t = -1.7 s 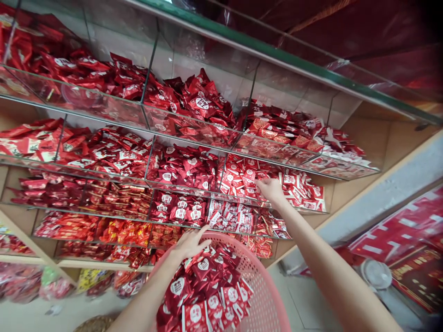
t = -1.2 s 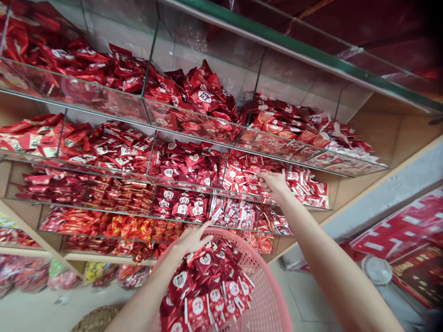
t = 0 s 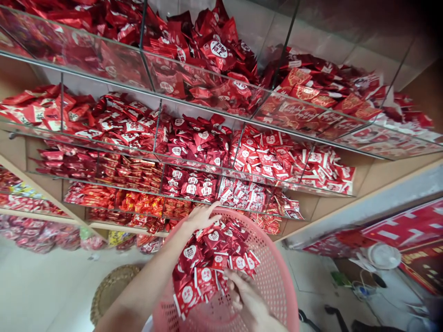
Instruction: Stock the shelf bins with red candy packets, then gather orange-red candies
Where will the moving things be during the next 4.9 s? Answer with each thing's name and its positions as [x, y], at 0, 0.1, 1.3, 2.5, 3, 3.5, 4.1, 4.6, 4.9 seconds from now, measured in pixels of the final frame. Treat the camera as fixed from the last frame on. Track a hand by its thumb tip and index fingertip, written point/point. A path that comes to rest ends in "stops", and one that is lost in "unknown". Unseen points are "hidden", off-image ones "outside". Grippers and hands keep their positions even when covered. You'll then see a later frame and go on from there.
pink plastic basket: [225, 281] [225, 281] [224, 278] [223, 277] [227, 266] [228, 261] [227, 268] [226, 274] [226, 279]
red candy packet with white edges: hidden hidden hidden hidden hidden hidden [265, 160] [224, 226] [196, 288]

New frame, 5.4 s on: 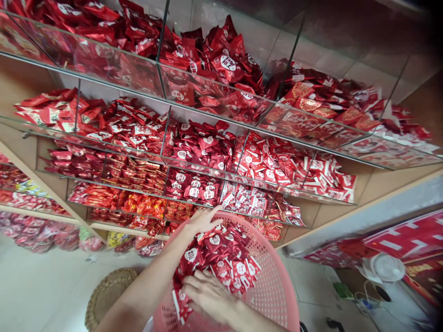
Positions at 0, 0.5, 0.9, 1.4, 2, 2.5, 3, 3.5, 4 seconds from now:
pink plastic basket: [226, 283] [227, 275] [229, 268] [230, 267] [227, 279] [226, 281] [226, 280] [227, 272] [229, 267]
red candy packet with white edges: hidden hidden hidden [248, 159] [257, 181] [248, 260] [240, 260] hidden hidden
right hand: [189, 305]/[183, 295] [231, 216]/[223, 209] [254, 164]/[258, 152] [242, 165]/[249, 147] [252, 191]/[265, 164] [246, 264]/[250, 245] [238, 265]/[245, 248] [240, 262]/[245, 249] [275, 177]/[279, 176]

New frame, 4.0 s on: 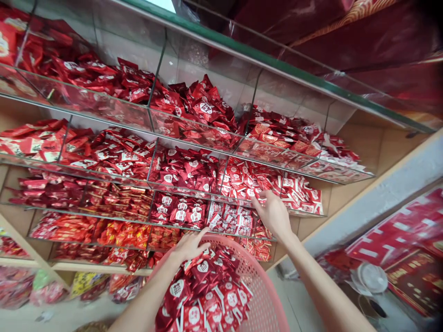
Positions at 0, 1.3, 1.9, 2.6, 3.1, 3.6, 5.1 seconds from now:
pink plastic basket: [219, 299] [216, 315] [215, 316] [215, 316] [217, 310] [217, 303] [214, 322]
red candy packet with white edges: hidden [260, 206] [247, 268] hidden hidden hidden hidden
right hand: [254, 197]/[258, 196] [260, 210]/[267, 208] [250, 278]/[254, 276] unknown

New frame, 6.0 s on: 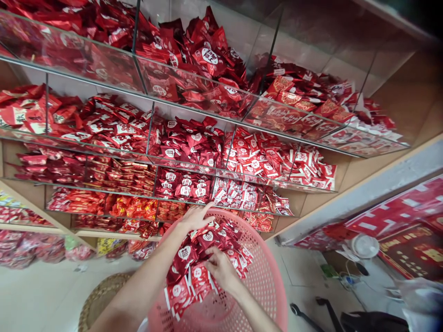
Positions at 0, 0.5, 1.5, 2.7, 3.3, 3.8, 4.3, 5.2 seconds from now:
pink plastic basket: [217, 279] [220, 274] [221, 267] [220, 273] [220, 276] [220, 275] [221, 265] [221, 265]
red candy packet with white edges: hidden hidden [264, 172] [246, 212] [228, 254] hidden hidden hidden
right hand: [207, 262]/[205, 256] [224, 232]/[221, 232] [264, 167]/[273, 173] [258, 211]/[255, 211] [234, 260]/[229, 264] [223, 264]/[219, 266] [264, 190]/[258, 188] [283, 176]/[280, 176]

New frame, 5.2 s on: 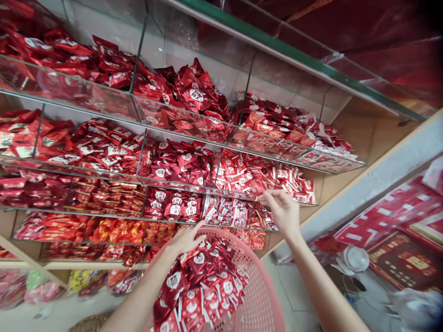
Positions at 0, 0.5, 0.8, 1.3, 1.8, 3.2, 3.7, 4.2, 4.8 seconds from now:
pink plastic basket: [213, 293] [211, 305] [211, 305] [211, 305] [210, 304] [212, 306] [211, 309] [212, 315] [211, 319]
red candy packet with white edges: [262, 196] [233, 240] [234, 265] [232, 270] hidden hidden hidden hidden hidden
red candy packet with white edges: hidden hidden hidden hidden hidden [251, 180] [256, 215] [205, 273] [167, 331]
right hand: [266, 195]/[264, 194] [247, 253]/[240, 246] [243, 264]/[238, 267] [237, 266]/[234, 272] [244, 272]/[234, 271] [248, 183]/[251, 178] [251, 219]/[254, 215] [206, 270]/[208, 271] [171, 320]/[176, 330]

